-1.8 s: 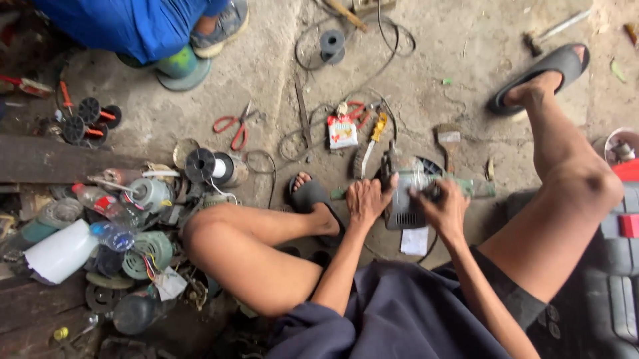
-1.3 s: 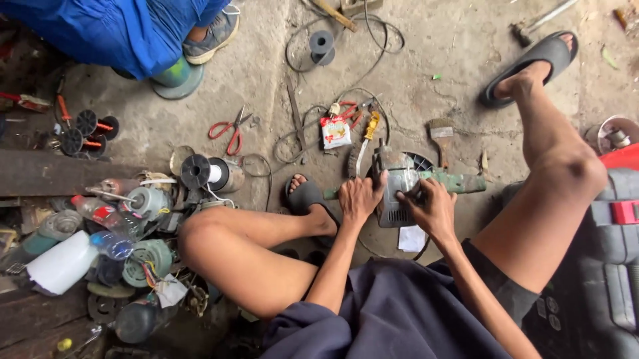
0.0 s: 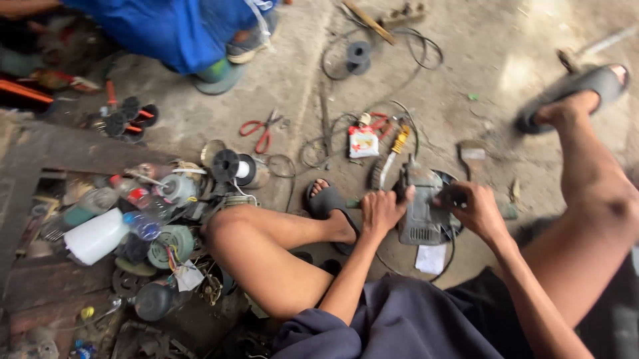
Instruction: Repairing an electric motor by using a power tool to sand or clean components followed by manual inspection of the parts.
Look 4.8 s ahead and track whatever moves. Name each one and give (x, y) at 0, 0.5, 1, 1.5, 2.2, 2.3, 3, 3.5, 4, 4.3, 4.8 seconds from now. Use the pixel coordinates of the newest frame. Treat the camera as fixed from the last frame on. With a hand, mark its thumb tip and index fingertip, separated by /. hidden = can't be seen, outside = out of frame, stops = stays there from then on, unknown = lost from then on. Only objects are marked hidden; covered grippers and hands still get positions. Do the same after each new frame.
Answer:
left hand: (412, 190)/(387, 206) (410, 188)/(386, 204) (414, 183)/(390, 198) (410, 179)/(388, 196) (407, 173)/(390, 190) (408, 173)/(391, 189) (424, 184)/(391, 192) (423, 182)/(391, 193) (417, 183)/(389, 193) stops
right hand: (435, 203)/(439, 196) (430, 201)/(433, 192) (435, 195)/(439, 185) (433, 195)/(439, 181) (440, 190)/(441, 181) (440, 191)/(442, 184) (436, 198)/(437, 188) (425, 195)/(430, 190) (423, 202)/(431, 194) (420, 203)/(428, 199) (426, 200)/(428, 194)

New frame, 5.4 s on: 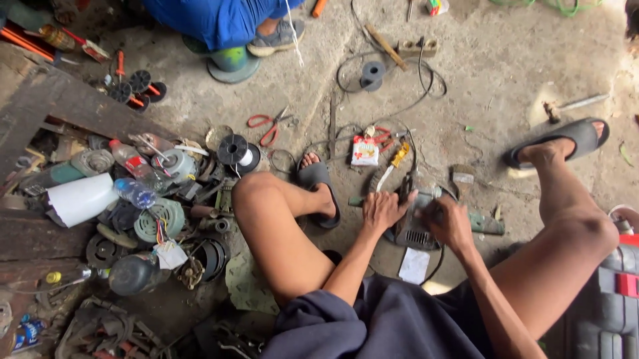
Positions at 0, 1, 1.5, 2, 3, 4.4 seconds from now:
left hand: (414, 197)/(391, 208) (413, 200)/(388, 211) (425, 201)/(403, 193) (428, 206)/(425, 202) (431, 219)/(420, 211) (425, 223)/(415, 208)
right hand: (418, 220)/(428, 218) (418, 217)/(432, 213) (430, 210)/(439, 208) (448, 203)/(450, 203) (447, 207)/(456, 208) (434, 211)/(444, 214)

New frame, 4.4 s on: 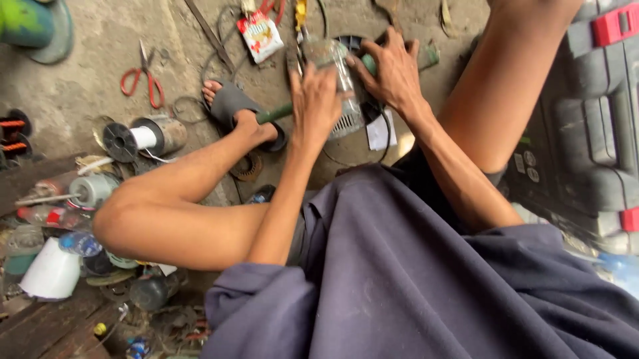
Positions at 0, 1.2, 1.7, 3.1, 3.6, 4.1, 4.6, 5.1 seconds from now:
left hand: (346, 80)/(325, 70) (338, 68)/(320, 43) (327, 56)/(320, 45) (336, 75)/(334, 66) (336, 81)/(333, 67) (329, 74)/(324, 64) (328, 82)/(321, 74) (304, 66)/(297, 67)

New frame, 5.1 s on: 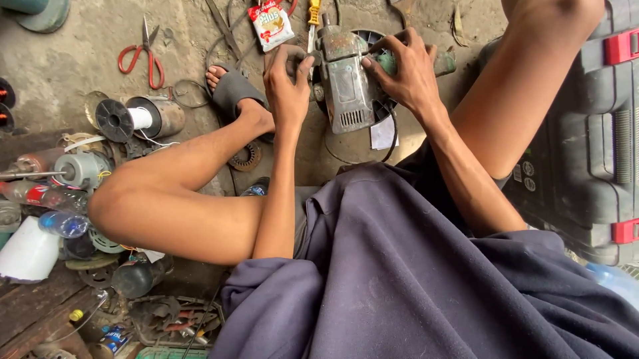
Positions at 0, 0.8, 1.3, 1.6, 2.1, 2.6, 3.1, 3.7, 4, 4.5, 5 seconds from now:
green and grey electric drill: (346, 80) (340, 82) (342, 75) (343, 74) (347, 81) (340, 73) (335, 70) (337, 72) (338, 71) (345, 70) (342, 63)
left hand: (313, 59)/(305, 59) (301, 58)/(294, 66) (315, 62)/(304, 93) (314, 60)/(305, 89) (316, 67)/(307, 92) (313, 65)/(303, 95) (310, 64)/(301, 92) (312, 60)/(307, 93) (312, 54)/(308, 85) (315, 52)/(311, 79) (312, 45)/(308, 76)
right hand: (363, 63)/(379, 50) (345, 70)/(355, 63) (330, 97)/(352, 88) (335, 88)/(356, 69) (333, 71)/(375, 15) (323, 71)/(362, 23) (320, 82)/(353, 31) (337, 90)/(344, 77) (341, 77)/(352, 72) (345, 63)/(353, 60) (339, 90)/(346, 51)

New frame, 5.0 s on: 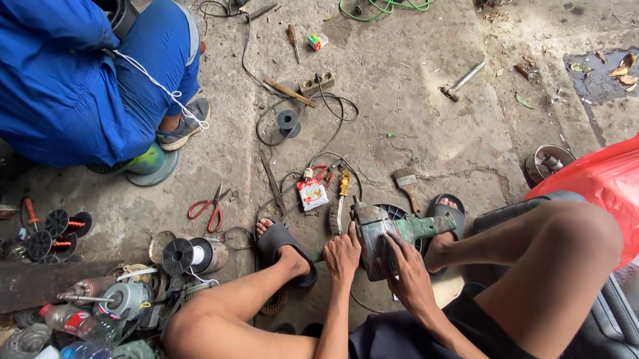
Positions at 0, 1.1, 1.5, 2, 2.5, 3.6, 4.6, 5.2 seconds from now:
green and grey electric drill: (379, 241) (380, 240) (377, 246) (372, 249) stops
left hand: (354, 226)/(347, 247) (353, 232)/(347, 253) (351, 237)/(348, 260) (345, 248)/(343, 272) (345, 243)/(340, 271) (343, 241)/(337, 263) (316, 252)/(309, 270) (342, 242)/(336, 267)
right hand: (381, 263)/(387, 234) (371, 268)/(385, 236) (373, 285)/(381, 252) (365, 292)/(379, 255) (368, 310)/(383, 264) (366, 293)/(379, 252) (374, 288)/(390, 247) (374, 300)/(385, 259)

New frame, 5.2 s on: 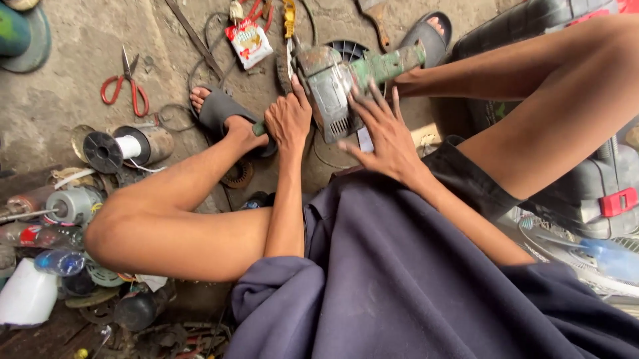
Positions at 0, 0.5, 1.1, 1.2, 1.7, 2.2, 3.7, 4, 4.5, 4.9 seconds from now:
right hand: (334, 145)/(346, 96) (337, 135)/(348, 90) (338, 152)/(345, 103) (339, 141)/(345, 97) (341, 134)/(347, 99) (329, 145)/(340, 92) (323, 152)/(334, 90) (325, 145)/(335, 94) (318, 137)/(335, 88) (321, 146)/(336, 94)

